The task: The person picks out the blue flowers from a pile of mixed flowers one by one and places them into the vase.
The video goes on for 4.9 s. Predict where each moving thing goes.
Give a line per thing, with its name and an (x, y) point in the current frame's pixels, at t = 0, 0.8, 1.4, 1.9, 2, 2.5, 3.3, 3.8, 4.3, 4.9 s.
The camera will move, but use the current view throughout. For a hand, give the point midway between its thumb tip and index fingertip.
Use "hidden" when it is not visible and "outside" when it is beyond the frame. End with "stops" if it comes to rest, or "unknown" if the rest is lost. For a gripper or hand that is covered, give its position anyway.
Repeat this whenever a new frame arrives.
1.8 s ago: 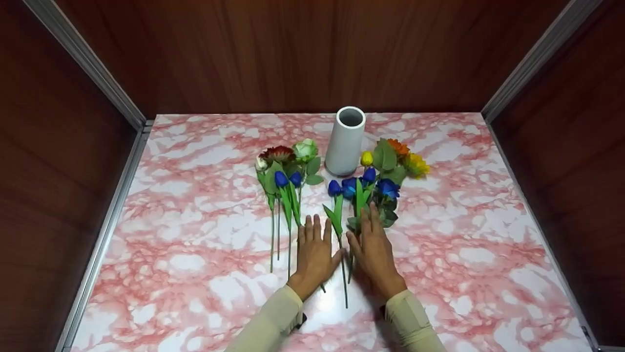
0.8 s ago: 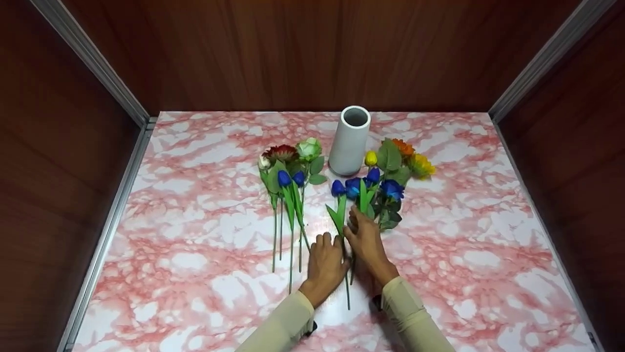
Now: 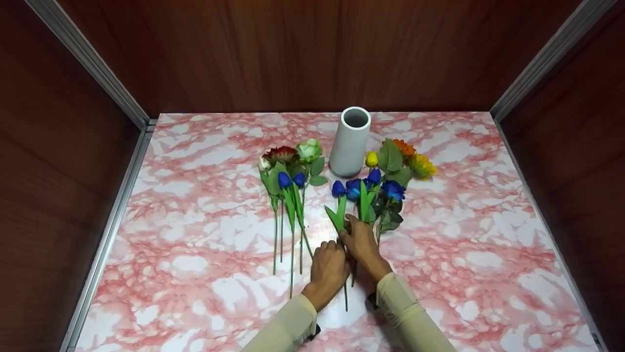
blue tulip: (340, 216) (340, 203) (334, 197) (328, 195) (328, 195) (317, 171) (314, 144) (316, 132) (316, 124) (316, 122)
left hand: (347, 251) (348, 237) (338, 205) (337, 196) (337, 194) (327, 170) (329, 140) (332, 127) (332, 122) (332, 120)
right hand: (347, 221) (349, 213) (344, 209) (344, 207) (343, 206) (364, 187) (367, 170) (368, 153) (365, 139) (360, 127)

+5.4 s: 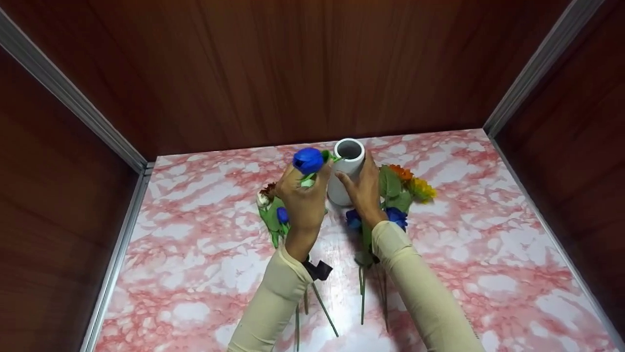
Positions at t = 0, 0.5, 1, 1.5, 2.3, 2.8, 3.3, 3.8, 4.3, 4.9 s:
blue tulip: (317, 162) (325, 159) (330, 155) (331, 153) (337, 152) (340, 150) (345, 148) stops
left hand: (332, 156) (339, 159) (343, 153) (343, 150) (341, 145) (343, 148) (344, 147) (336, 161) (340, 178) (358, 206)
right hand: (354, 157) (356, 157) (356, 156) (356, 157) (357, 157) (357, 158) (358, 157) (357, 157) (367, 161) (378, 184)

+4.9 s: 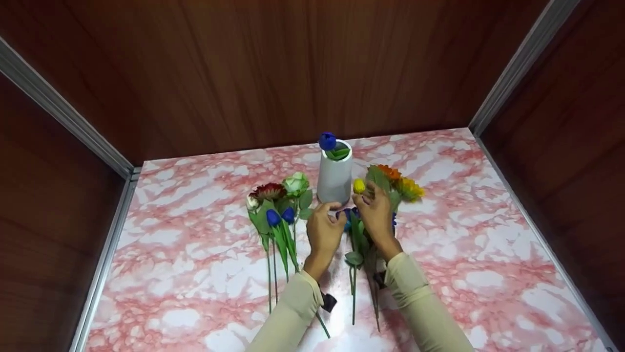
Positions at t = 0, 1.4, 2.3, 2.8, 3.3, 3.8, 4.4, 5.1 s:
blue tulip: (356, 232) (359, 224) (359, 216) (356, 212) (351, 203) (343, 194) (335, 191) (321, 192)
left hand: (347, 207) (360, 239) (362, 230) (360, 221) (355, 213) (347, 205) (341, 198) (329, 193)
right hand: (366, 185) (368, 230) (366, 220) (361, 214) (356, 204) (359, 199) (356, 186) (354, 166)

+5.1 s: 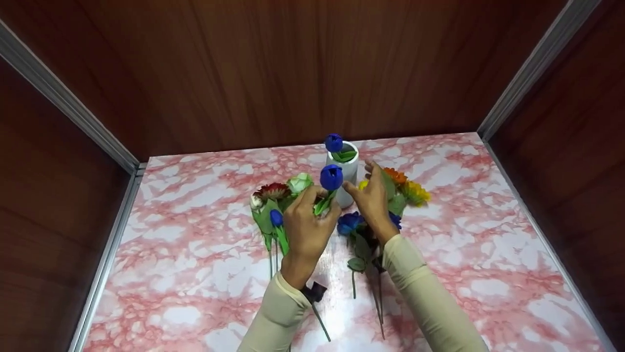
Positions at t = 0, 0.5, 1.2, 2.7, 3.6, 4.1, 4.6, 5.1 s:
blue tulip: (327, 196) (324, 195) (323, 192) (320, 192) (335, 183) (340, 166) (347, 156) (358, 148)
left hand: (335, 195) (332, 195) (333, 187) (333, 173) (345, 164) (347, 155) (351, 148) (352, 150)
right hand: (360, 168) (351, 159) (348, 154) stops

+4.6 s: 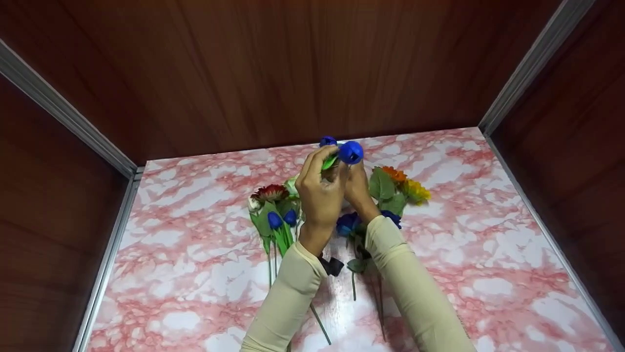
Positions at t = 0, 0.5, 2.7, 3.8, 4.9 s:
blue tulip: (343, 157) (353, 148) stops
left hand: (346, 150) (347, 151) (351, 166) (337, 174) (353, 237)

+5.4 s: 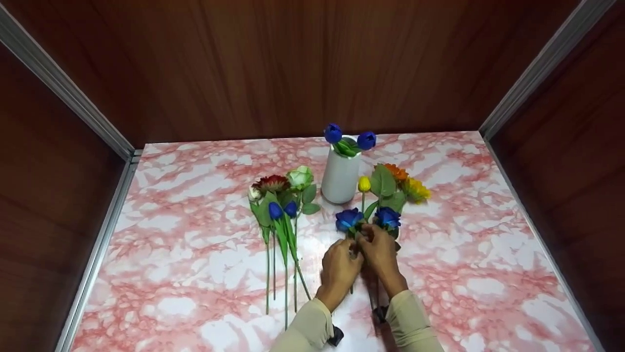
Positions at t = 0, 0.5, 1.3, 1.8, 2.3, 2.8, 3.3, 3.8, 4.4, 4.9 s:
blue rose: (351, 225) (352, 228) (357, 216) (356, 202) (353, 194) (336, 196) (327, 193) (313, 181) (314, 169) (314, 160)
left hand: (363, 246) (362, 252) (363, 241) (357, 217) (356, 208) (347, 203) (338, 199) (326, 186) (325, 169) (328, 160)
right hand: (366, 228) (364, 235) (368, 225) (367, 209) (364, 203) (352, 206) (344, 202) (359, 190) (364, 182) (364, 172)

